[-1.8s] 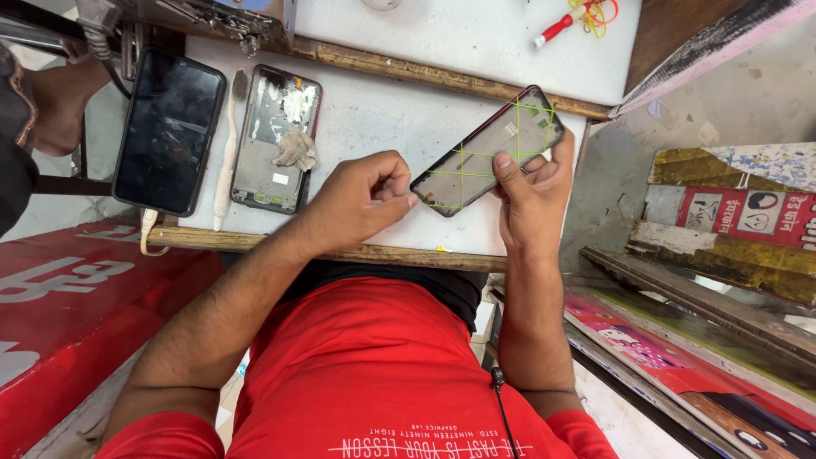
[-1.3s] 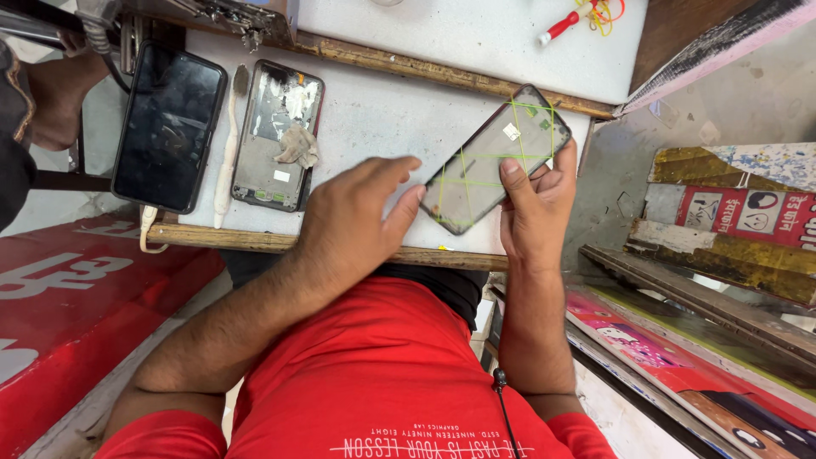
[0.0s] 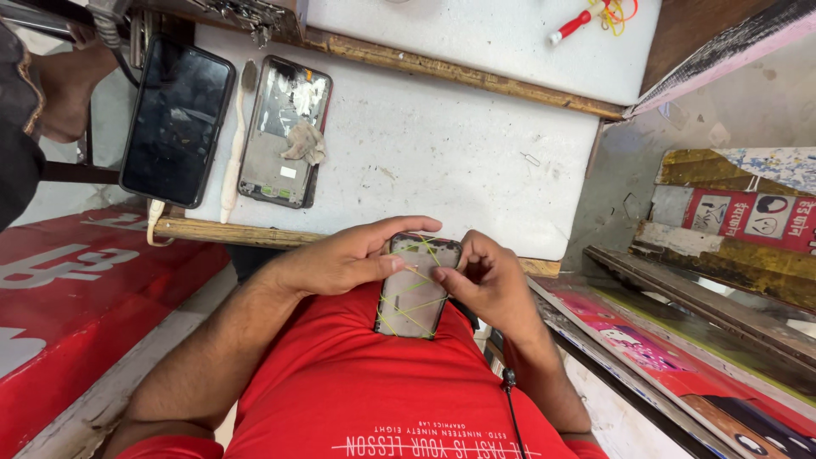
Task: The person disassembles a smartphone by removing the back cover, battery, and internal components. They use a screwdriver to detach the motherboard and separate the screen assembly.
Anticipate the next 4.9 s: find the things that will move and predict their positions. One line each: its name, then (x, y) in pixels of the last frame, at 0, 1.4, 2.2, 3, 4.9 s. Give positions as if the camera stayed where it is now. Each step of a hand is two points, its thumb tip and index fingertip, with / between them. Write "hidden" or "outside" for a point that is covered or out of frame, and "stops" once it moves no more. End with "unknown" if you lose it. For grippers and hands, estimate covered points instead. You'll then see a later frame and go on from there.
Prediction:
grey phone wrapped in green rubber bands: (416, 286) (377, 141) (351, 166) (312, 121) (312, 121)
smartphone body with exposed internals: (284, 131) (286, 127) (253, 115) (435, 172) (435, 158)
red phone rim frame: (284, 131) (286, 127) (258, 107) (435, 172) (435, 158)
left hand: (404, 264)/(437, 223) (299, 160)/(289, 143) (254, 143)/(238, 97) (426, 199)/(416, 154) outside/(514, 3)
right hand: (441, 270)/(461, 273) (412, 138)/(411, 107) (378, 144)/(390, 94) (534, 161)/(540, 156) outside/(568, 11)

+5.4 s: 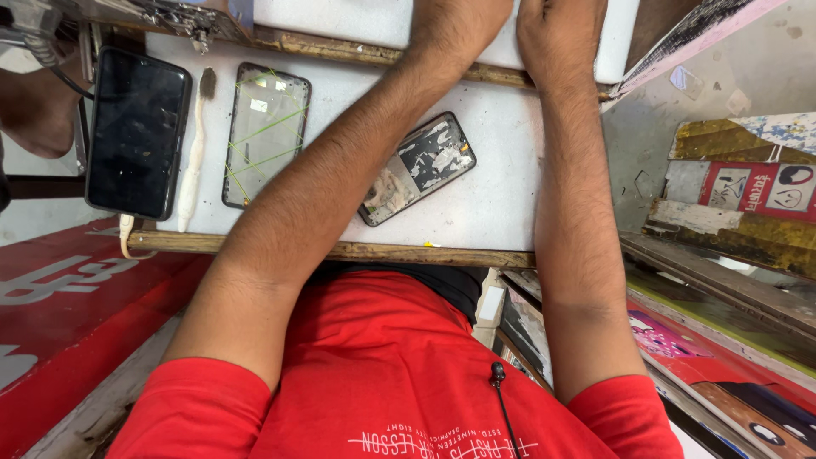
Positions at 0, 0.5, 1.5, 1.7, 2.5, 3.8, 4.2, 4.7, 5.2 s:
grey phone wrapped in green rubber bands: (267, 136) (281, 140) (251, 151) stops
smartphone body with exposed internals: (413, 170) (413, 170) (413, 170) (413, 170) (401, 157) (314, 149) (384, 141) (381, 145) (377, 170)
small crumpled grey rag: (386, 191) (386, 191) hidden hidden hidden hidden hidden outside outside
black phone back cover with orange flex cable: hidden hidden hidden hidden (422, 181) (462, 178) (504, 179) stops
red phone rim frame: (413, 170) (413, 170) (413, 170) (413, 170) (410, 159) (310, 147) (375, 141) (390, 145) (385, 169)
black motherboard cover plate: hidden hidden hidden hidden hidden (342, 110) (388, 91) hidden hidden
silver phone battery with yellow edge: hidden hidden hidden hidden hidden (306, 166) (387, 164) hidden hidden
right hand: outside/(540, 10) (585, 48)/(606, 31) (647, 270)/(667, 260) (638, 267)/(655, 255) (504, 178)/(510, 153) (481, 205)/(481, 150) (405, 230)/(397, 195) (413, 224)/(410, 199) (410, 231)/(407, 212)

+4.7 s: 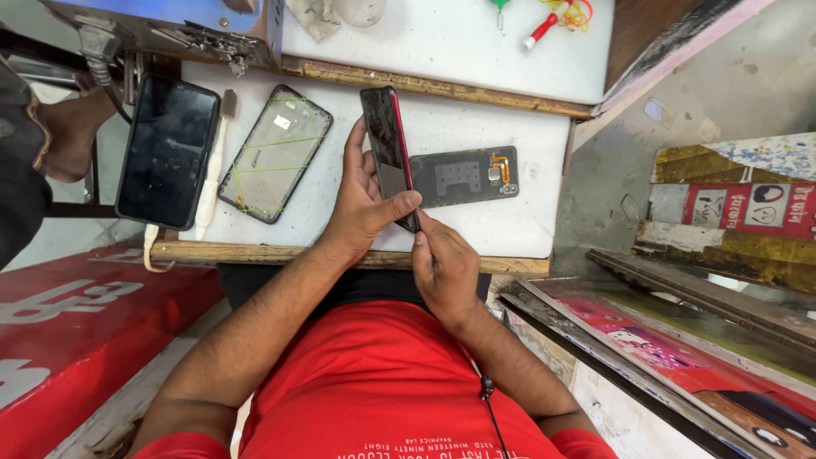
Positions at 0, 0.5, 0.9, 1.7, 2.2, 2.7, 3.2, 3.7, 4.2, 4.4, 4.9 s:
smartphone body with exposed internals: (391, 159) (387, 184) (356, 235) (425, 172) (433, 176) (447, 186) (437, 203) (431, 209) (424, 207) (419, 201) (420, 201)
red phone rim frame: (400, 159) (393, 182) (363, 234) (432, 172) (436, 176) (448, 189) (436, 199) (431, 203) (424, 199) stops
left hand: (414, 199)/(366, 122) (416, 209)/(357, 139) (384, 254)/(330, 195) (432, 217)/(397, 123) (440, 221)/(399, 130) (428, 221)/(417, 142) (408, 209)/(445, 174) (429, 211)/(463, 191) (427, 209)/(458, 192) (421, 210)/(451, 190) (393, 209)/(384, 146)
right hand: (420, 234)/(417, 210) (416, 243)/(412, 224) (387, 282)/(381, 267) (464, 185)/(461, 153) (469, 170)/(462, 143) (500, 186)/(486, 167) (493, 220)/(486, 205) (497, 228)/(490, 214) (488, 221)/(482, 210) (487, 222)/(478, 211) (467, 230)/(461, 211)

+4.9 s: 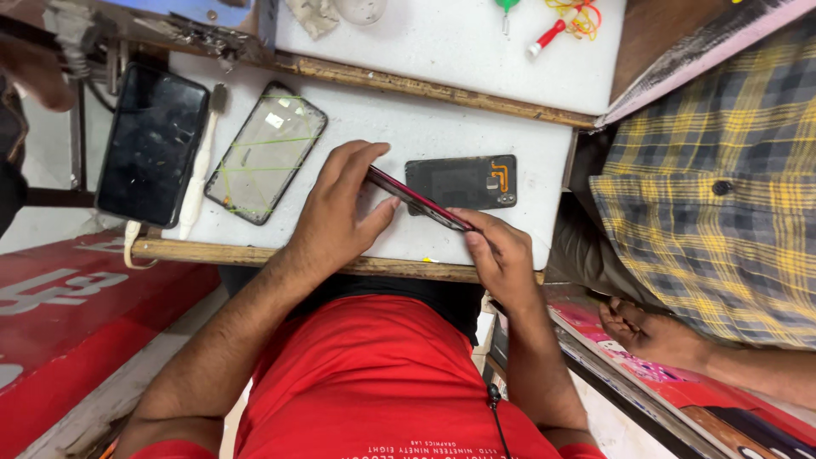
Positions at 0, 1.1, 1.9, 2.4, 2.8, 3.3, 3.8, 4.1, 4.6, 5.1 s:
smartphone body with exposed internals: (418, 200) (412, 191) (410, 189) (405, 180) (416, 209) (413, 204) (413, 205) (412, 208) (413, 208) (398, 197)
red phone rim frame: (418, 198) (412, 185) (412, 182) (408, 196) (438, 175) (494, 132) (506, 140) stops
black motherboard cover plate: hidden hidden (434, 207) (445, 212) (453, 215) (447, 208) (445, 207) (446, 211) (504, 169) (507, 168)
silver phone battery with yellow edge: hidden hidden hidden hidden (405, 207) (406, 205) (404, 204) (403, 207) (403, 207) (390, 199)
clear plastic bottle with white cap: (361, 9) outside hidden hidden hidden hidden hidden hidden hidden hidden
left hand: (391, 207)/(382, 142) outside (370, 192)/(334, 136) (387, 196)/(367, 132) (384, 239)/(378, 146) (379, 239)/(400, 180) (377, 236)/(392, 192) (378, 239)/(392, 192) (376, 237)/(386, 191) (373, 234)/(360, 195)
right hand: (466, 229)/(460, 210) (451, 218)/(444, 184) (451, 209)/(444, 186) (450, 219)/(440, 197) (478, 207)/(468, 190) (516, 178)/(505, 159) (465, 220)/(469, 174) (443, 235)/(457, 186) (524, 169)/(536, 143) (486, 209)/(493, 187)

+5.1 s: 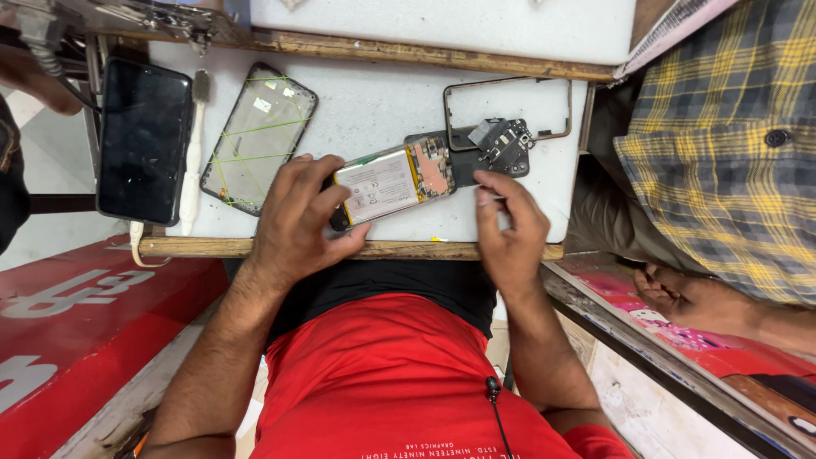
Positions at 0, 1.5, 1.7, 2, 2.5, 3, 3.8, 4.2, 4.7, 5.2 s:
smartphone body with exposed internals: (389, 184) (428, 183) (430, 181) (422, 183) (429, 182) (432, 181) (432, 176) (435, 180) stops
silver phone battery with yellow edge: (380, 186) (419, 190) (421, 188) (416, 189) (422, 188) (423, 188) (424, 182) (426, 187) (421, 191) (429, 195)
left hand: (366, 222)/(346, 184) (378, 181)/(380, 171) (384, 184)/(378, 172) (388, 192)/(376, 178) (391, 188)/(381, 173) (384, 179)/(386, 171) (389, 177)/(393, 161) (389, 184)/(390, 166) (387, 181)/(387, 172) (413, 180)/(436, 154)
right hand: (484, 192)/(490, 168) (476, 177)/(463, 155) (478, 176)/(463, 153) (474, 177)/(463, 158) (477, 178)/(467, 158) (478, 177)/(467, 156) (477, 172)/(467, 147) (480, 175)/(475, 150) (473, 172)/(451, 154) (474, 172)/(453, 152)

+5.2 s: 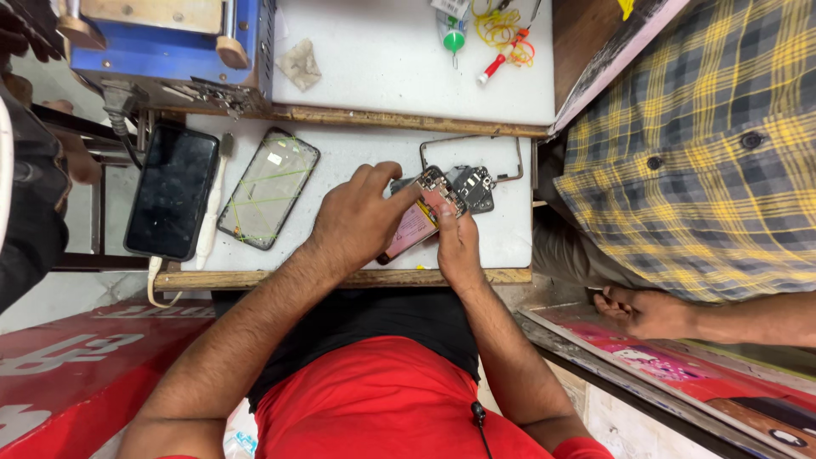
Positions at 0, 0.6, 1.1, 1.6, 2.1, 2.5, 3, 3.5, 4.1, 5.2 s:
grey phone wrapped in green rubber bands: (269, 187) (269, 187) (269, 187) (269, 187) (269, 187) (269, 187) (269, 187) (250, 195) stops
smartphone body with exposed internals: (414, 217) (412, 224) (410, 227) (403, 232) (415, 232) (429, 236) (470, 230) (449, 242) (394, 231) (389, 216)
silver phone battery with yellow edge: (411, 226) (410, 231) (409, 234) (403, 239) (414, 240) (363, 205) (405, 196) stops
left hand: (396, 211)/(413, 188) (404, 211)/(411, 197) (402, 218)/(411, 202) (419, 216)/(411, 206) (410, 250)/(421, 219) (343, 205)/(341, 194) (374, 211)/(365, 178) (280, 211)/(238, 170) (379, 273)/(379, 220) (383, 261)/(370, 221)
right hand: (447, 206)/(429, 194) (442, 209)/(419, 200) (438, 206)/(421, 196) (434, 209)/(418, 197) (445, 210)/(425, 201) (470, 220)/(451, 206) (510, 223)/(508, 205) (484, 230)/(484, 209) (432, 236)/(431, 204) (436, 206)/(433, 180)

